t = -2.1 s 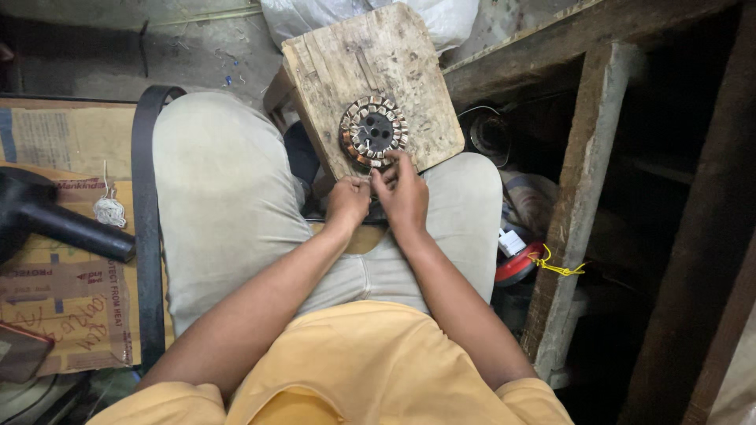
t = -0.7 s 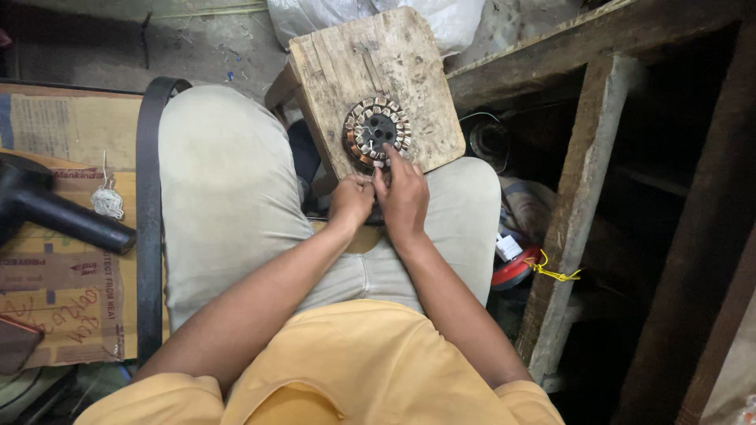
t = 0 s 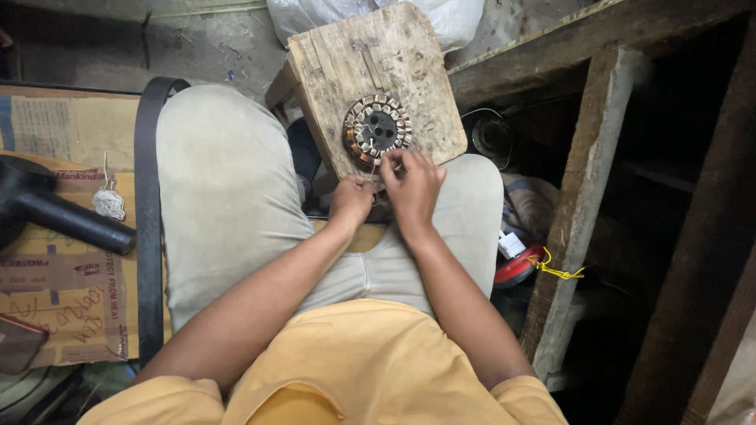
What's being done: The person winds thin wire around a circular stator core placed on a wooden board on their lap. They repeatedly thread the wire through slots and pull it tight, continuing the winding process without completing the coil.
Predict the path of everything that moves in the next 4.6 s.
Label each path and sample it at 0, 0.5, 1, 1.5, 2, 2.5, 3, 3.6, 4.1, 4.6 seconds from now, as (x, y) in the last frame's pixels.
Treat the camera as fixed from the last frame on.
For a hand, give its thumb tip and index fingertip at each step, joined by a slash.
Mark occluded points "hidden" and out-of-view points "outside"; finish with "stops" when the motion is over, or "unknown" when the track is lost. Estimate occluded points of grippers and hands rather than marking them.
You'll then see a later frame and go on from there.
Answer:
thin white winding wire: (373, 171) (374, 167) (373, 171) (391, 185) (375, 211) (375, 191) (370, 173) (370, 173) (368, 175) (354, 173)
left hand: (369, 181)/(367, 184) (369, 181)/(370, 188) (369, 178)/(368, 184) (366, 163)/(379, 174) (370, 169)/(373, 180) (370, 173)/(373, 179) (368, 180)/(372, 180) (369, 180)/(373, 179) (369, 176)/(373, 185) (350, 173)/(335, 166)
right hand: (384, 160)/(389, 161) (437, 87)/(435, 87) (450, 105)/(443, 105) (469, 137)/(451, 138) (443, 142)/(435, 133) (382, 172)/(385, 164) (375, 179)/(377, 173) (375, 177)/(379, 172) (370, 173)/(381, 168) (363, 167)/(380, 150)

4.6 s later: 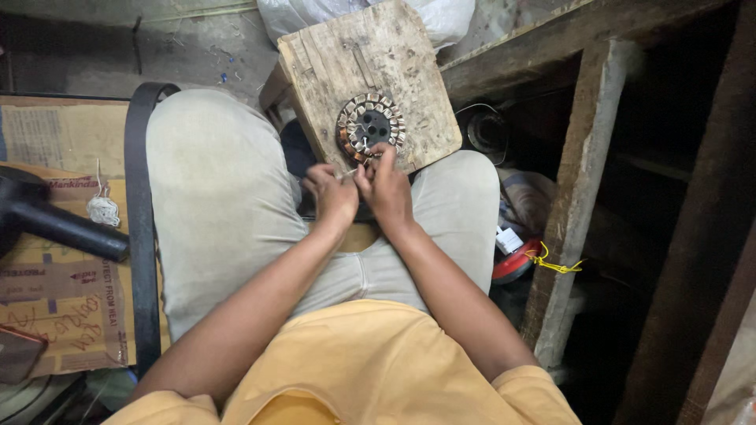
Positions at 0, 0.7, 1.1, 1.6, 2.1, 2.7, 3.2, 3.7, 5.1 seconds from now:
thin white winding wire: (351, 172) (366, 164) (361, 179) (365, 185) (371, 194) (368, 171) (334, 175) (361, 169) (367, 174)
left hand: (347, 172)/(331, 166) (364, 152)/(366, 147) (364, 84)/(368, 87) (375, 141)/(382, 154) (387, 284)/(384, 292) (354, 182)/(359, 184) (303, 108)/(307, 109) (322, 115)/(325, 119) (332, 152)/(333, 140)
right hand: (359, 167)/(376, 149) (362, 172)/(376, 152) (355, 197)/(369, 174) (379, 164)/(376, 150) (373, 174)/(377, 158) (373, 174)/(373, 170) (345, 202)/(341, 192) (336, 222)/(339, 219) (365, 190)/(354, 183)

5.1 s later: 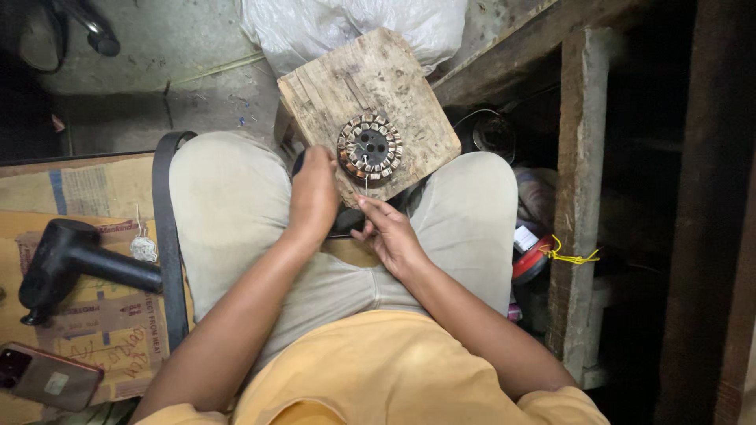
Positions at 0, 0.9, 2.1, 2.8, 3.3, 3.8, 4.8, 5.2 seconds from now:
thin white winding wire: (365, 189) (361, 208) (360, 207) (361, 206) (359, 205) (359, 206) (362, 195) (362, 195)
left hand: (329, 172)/(328, 160) (327, 182)/(335, 171) (353, 186)/(353, 185) (352, 187)/(353, 187) (352, 185)/(352, 184) (355, 182)/(355, 183) (354, 178)/(341, 165) (353, 179)/(345, 166)
right hand: (366, 204)/(357, 199) (376, 209)/(370, 213) (370, 212)/(366, 216) stops

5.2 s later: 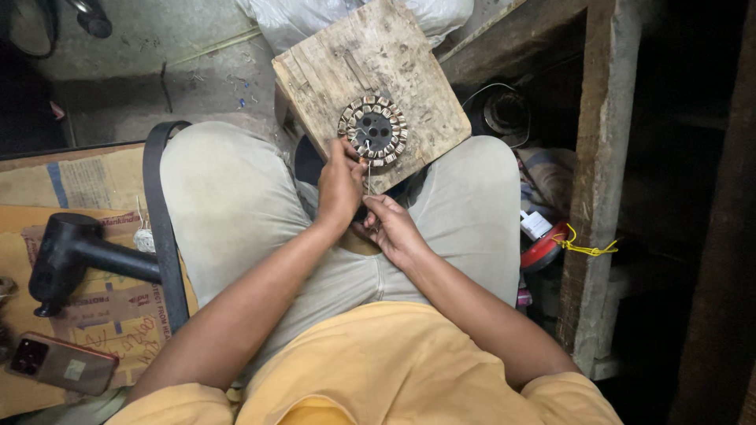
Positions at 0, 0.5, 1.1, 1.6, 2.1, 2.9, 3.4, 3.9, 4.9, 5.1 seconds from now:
thin white winding wire: (369, 182) (369, 181) (367, 176) (357, 144) (349, 172) (353, 190) (343, 185) (352, 180) (399, 189) (396, 194)
left hand: (358, 166)/(349, 152) (363, 165)/(366, 147) (363, 154)/(364, 149) (310, 122)/(314, 120) (322, 215)/(326, 219) (316, 225)/(323, 233) (305, 201)/(312, 203) (299, 186)/(308, 193) (382, 175)/(395, 106) (369, 176)/(389, 127)
right hand: (368, 198)/(369, 201) (369, 196)/(369, 198) (364, 188)/(363, 182) (380, 161)/(373, 151) (363, 162)/(358, 142) (365, 161)/(367, 154) (362, 165)/(369, 159) (332, 224)/(322, 209) (414, 186)/(406, 189) (413, 195)/(409, 198)

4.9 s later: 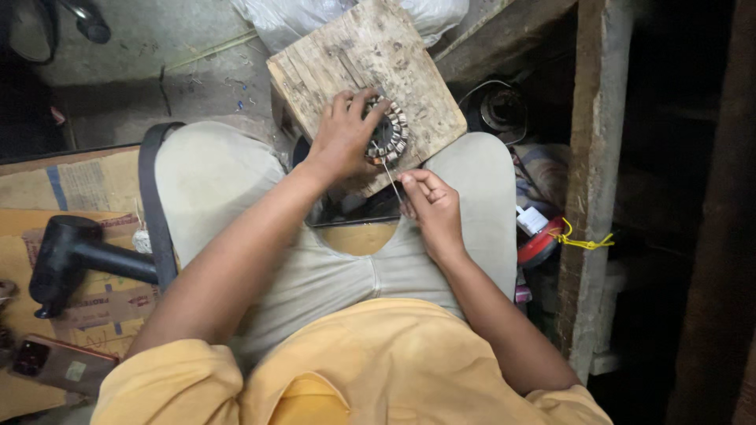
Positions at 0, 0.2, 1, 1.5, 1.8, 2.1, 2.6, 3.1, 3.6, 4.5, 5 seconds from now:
thin white winding wire: (392, 182) (390, 188) (378, 176) (389, 176) (373, 177) (372, 179) (374, 177) (375, 174) (375, 172) (377, 161) (376, 162)
left hand: (376, 169)/(387, 100) (363, 171)/(382, 121) (369, 201)/(376, 192) (369, 185)/(362, 186) (371, 187)/(369, 186) (373, 190)/(370, 189) (372, 197)/(375, 196) (352, 170)/(353, 159) (366, 158)/(372, 148) stops
right hand: (407, 179)/(399, 182) (406, 189)/(402, 192) (420, 149)/(414, 153) (466, 118)/(460, 117) (383, 179)/(383, 179) (375, 190)/(385, 188) (376, 182)/(379, 183) (376, 179)/(382, 178) (376, 178)/(380, 181) (377, 175)/(381, 178) (377, 175)/(383, 175)

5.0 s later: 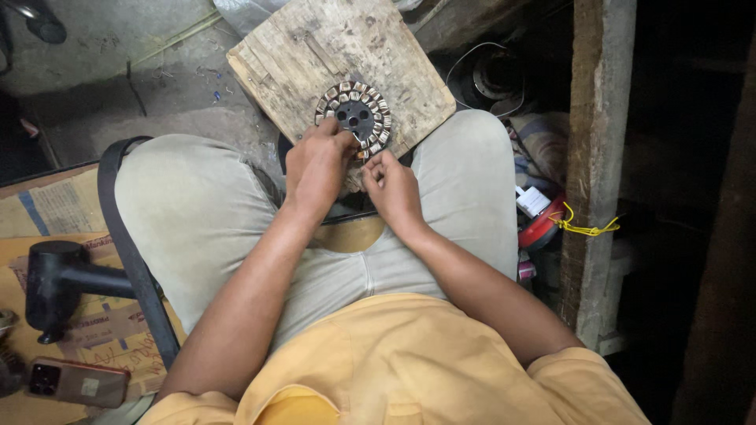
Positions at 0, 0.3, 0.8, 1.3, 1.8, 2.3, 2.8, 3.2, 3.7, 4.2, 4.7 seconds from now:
thin white winding wire: (360, 157) (359, 158) (361, 158) (361, 157) (357, 195) (357, 171) (357, 143) (352, 151) (357, 165) (366, 171) (371, 174)
left hand: (349, 151)/(353, 144) (349, 152)/(353, 142) (352, 153)/(353, 142) (354, 154)/(354, 147) (353, 190)/(349, 183) (355, 154)/(350, 149) (345, 106)/(337, 102) (321, 93)/(325, 93) (303, 107)/(308, 100) (340, 118)/(346, 113) (350, 167)/(344, 162)
right hand: (363, 169)/(370, 168) (361, 166)/(370, 166) (360, 168)/(372, 164) (362, 167)/(371, 164) (359, 205)/(367, 200) (362, 173)/(374, 164) (352, 156)/(370, 137) (380, 164)/(378, 162) (370, 164)/(372, 154) (374, 183)/(371, 173) (365, 200)/(376, 201)

